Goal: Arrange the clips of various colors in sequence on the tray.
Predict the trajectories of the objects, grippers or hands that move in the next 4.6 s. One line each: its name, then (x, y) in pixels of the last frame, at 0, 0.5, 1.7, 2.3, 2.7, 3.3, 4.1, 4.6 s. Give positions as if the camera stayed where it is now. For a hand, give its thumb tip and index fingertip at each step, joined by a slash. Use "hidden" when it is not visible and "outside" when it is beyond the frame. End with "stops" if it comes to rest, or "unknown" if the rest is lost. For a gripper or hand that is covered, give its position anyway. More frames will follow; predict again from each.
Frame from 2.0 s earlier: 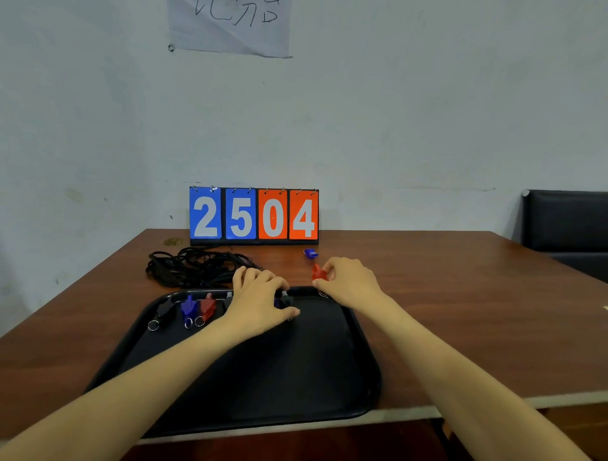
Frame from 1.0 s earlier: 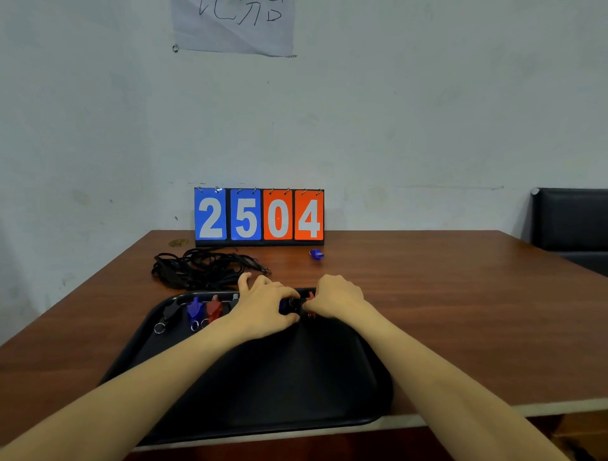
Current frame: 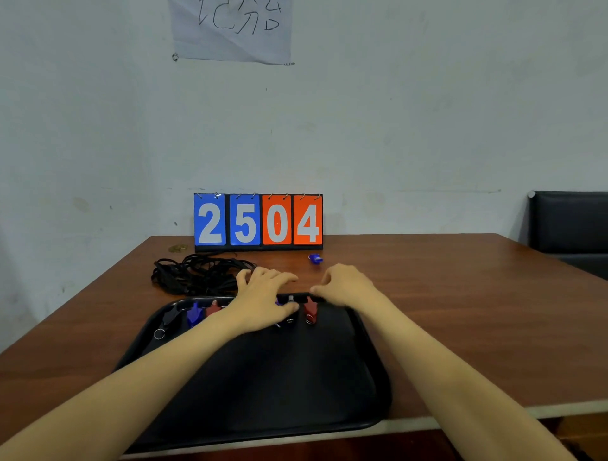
blue whistle-shaped clip: (315, 259) (315, 258) (330, 250) (333, 287) (334, 305) (335, 308) stops
left hand: (298, 299)/(298, 273) (296, 264)/(306, 251) (327, 239)/(325, 239) (330, 296)/(329, 283) (333, 308)/(331, 296) (327, 301)/(331, 299) (314, 291)/(318, 281) (212, 272)/(217, 262)
right hand: (308, 287)/(323, 289) (321, 259)/(325, 255) (330, 242)/(332, 230) (328, 301)/(334, 282) (331, 318)/(334, 302) (330, 310)/(335, 303) (336, 298)/(338, 290) (253, 271)/(253, 264)

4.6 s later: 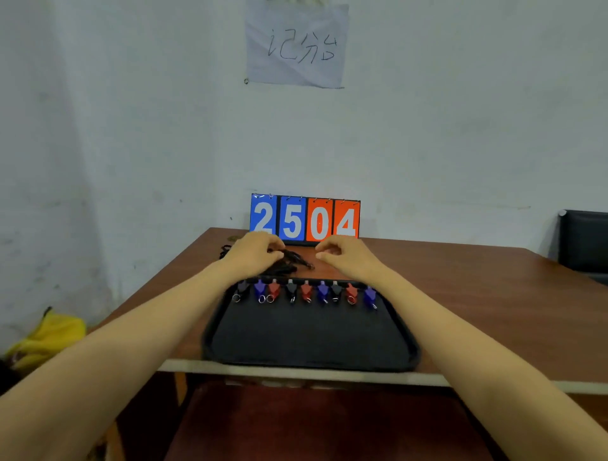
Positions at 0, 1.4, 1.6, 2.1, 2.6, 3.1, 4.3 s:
left hand: (285, 252)/(286, 246) (301, 297)/(300, 280) (299, 295)/(299, 281) (299, 294)/(301, 280) (296, 296)/(300, 280) (277, 281)/(282, 264) (265, 293)/(268, 283)
right hand: (316, 254)/(314, 249) (299, 292)/(299, 282) (301, 292)/(300, 282) (300, 294)/(299, 282) (301, 295)/(300, 282) (300, 274)/(302, 265) (270, 294)/(269, 280)

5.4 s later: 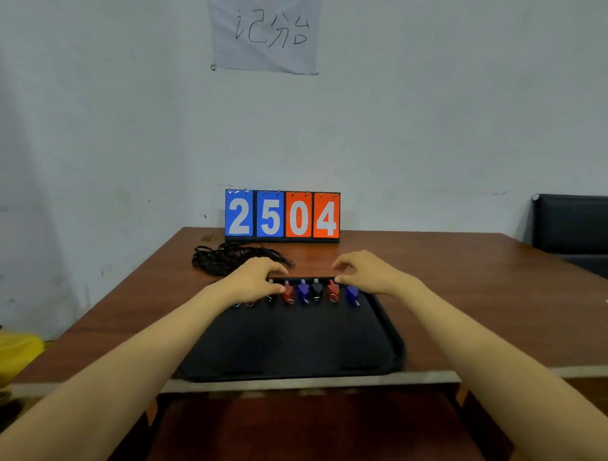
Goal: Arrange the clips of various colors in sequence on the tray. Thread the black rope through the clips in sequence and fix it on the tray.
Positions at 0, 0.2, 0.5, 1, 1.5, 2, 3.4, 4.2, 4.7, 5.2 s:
black lanyard rope: hidden hidden hidden hidden hidden (281, 258) (284, 224) (277, 236) (278, 241) (299, 264)
bundle of black ropes: (236, 259) (236, 259) (236, 259) (236, 259) (236, 259) (227, 255) (241, 256) (241, 251) (243, 254) (249, 258)
left hand: (286, 286)/(291, 270) (300, 293)/(304, 273) (310, 300)/(310, 275) (307, 300)/(308, 281) (308, 290)/(309, 268) (274, 256)/(278, 248) (244, 226)/(246, 230) (249, 205)/(251, 212) (237, 216)/(241, 224) (282, 236)/(283, 243)
right hand: (335, 279)/(331, 267) (321, 290)/(321, 274) (313, 298)/(312, 276) (314, 298)/(310, 282) (308, 288)/(308, 270) (293, 253)/(293, 244) (366, 209)/(362, 211) (361, 226)/(356, 231) (352, 228)/(347, 229) (295, 245)/(296, 236)

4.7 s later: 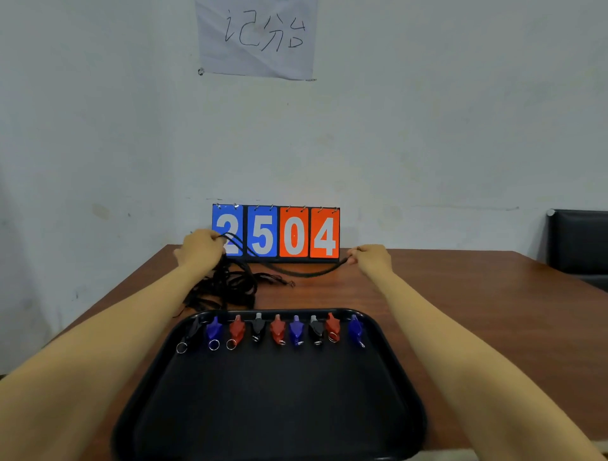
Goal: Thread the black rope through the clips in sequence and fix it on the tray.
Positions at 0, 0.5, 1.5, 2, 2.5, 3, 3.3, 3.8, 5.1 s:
black lanyard rope: (269, 265) (293, 292) (303, 284) (312, 278) (307, 272) (309, 267) (308, 265) (306, 264) (329, 263)
bundle of black ropes: (226, 282) (233, 288) (226, 284) (221, 289) (212, 285) (212, 285) (212, 285) (216, 288) (228, 280)
left hand: (221, 236)/(226, 246) (274, 260)/(275, 267) (250, 249)/(248, 258) (243, 267)/(237, 273) (287, 257)/(283, 252) (290, 264)/(303, 252) (296, 267)/(294, 260) (295, 264)/(287, 283) (243, 240)/(245, 249)
right hand: (355, 251)/(349, 251) (288, 271)/(290, 259) (317, 258)/(316, 266) (316, 252)/(314, 260) (298, 238)/(299, 243) (306, 232)/(298, 235) (309, 232)/(301, 234) (301, 230)/(295, 234) (322, 245)/(322, 250)

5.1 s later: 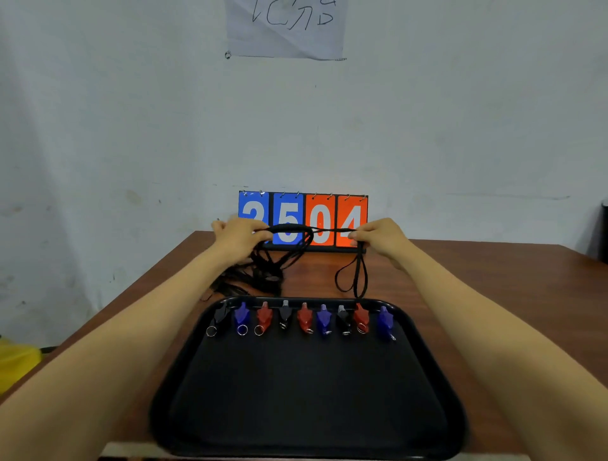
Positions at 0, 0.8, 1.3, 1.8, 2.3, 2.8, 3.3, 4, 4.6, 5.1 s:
black lanyard rope: (358, 252) (357, 254) (353, 231) (355, 238) (346, 322) (310, 381) (315, 397) (316, 404) (309, 403) (309, 403)
bundle of black ropes: (255, 267) (252, 279) (247, 278) stops
left hand: (270, 226)/(272, 236) (288, 269)/(281, 248) (325, 243)/(322, 255) (352, 226)/(341, 211) (259, 247)/(255, 250) (172, 370)/(171, 373) (191, 375)/(196, 343) (211, 368)/(219, 371) (269, 275)/(273, 272) (276, 277)/(268, 277)
right hand: (351, 233)/(350, 238) (358, 224)/(352, 232) (356, 204)/(348, 208) (351, 209)/(343, 211) (423, 241)/(406, 237) (458, 371)/(451, 376) (453, 385)/(445, 389) (423, 387)/(421, 385) (321, 282)/(320, 278) (323, 277)/(323, 281)

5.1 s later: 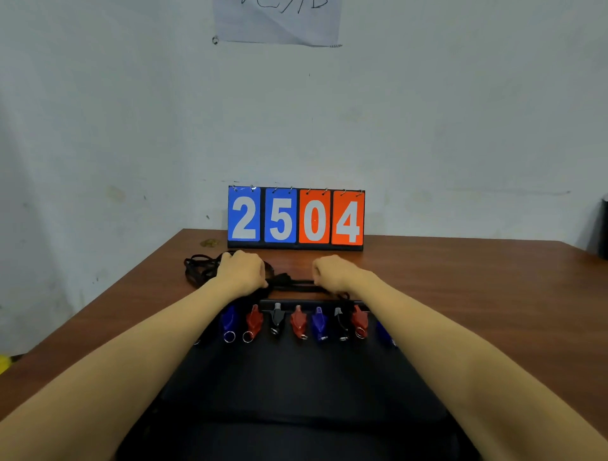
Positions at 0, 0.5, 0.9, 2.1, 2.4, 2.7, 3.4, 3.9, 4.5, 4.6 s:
black lanyard rope: (293, 282) (315, 190) (325, 162) (266, 331) (263, 331) (260, 342) (291, 368) (307, 409) stops
left hand: (267, 278)/(259, 277) (315, 222)/(314, 216) (295, 175)/(288, 182) (234, 260)/(212, 245) (276, 255)/(299, 266) (293, 297)/(324, 319) (182, 344)/(188, 350) (186, 378)/(195, 380) (195, 385)/(200, 390) (197, 385)/(202, 390)
right hand: (318, 278)/(318, 281) (336, 183)/(332, 184) (409, 144)/(399, 146) (302, 262)/(292, 282) (307, 227)/(289, 228) (351, 242)/(335, 235) (433, 366)/(429, 361) (448, 401)/(455, 406) (459, 384)/(485, 411) (457, 382)/(476, 404)

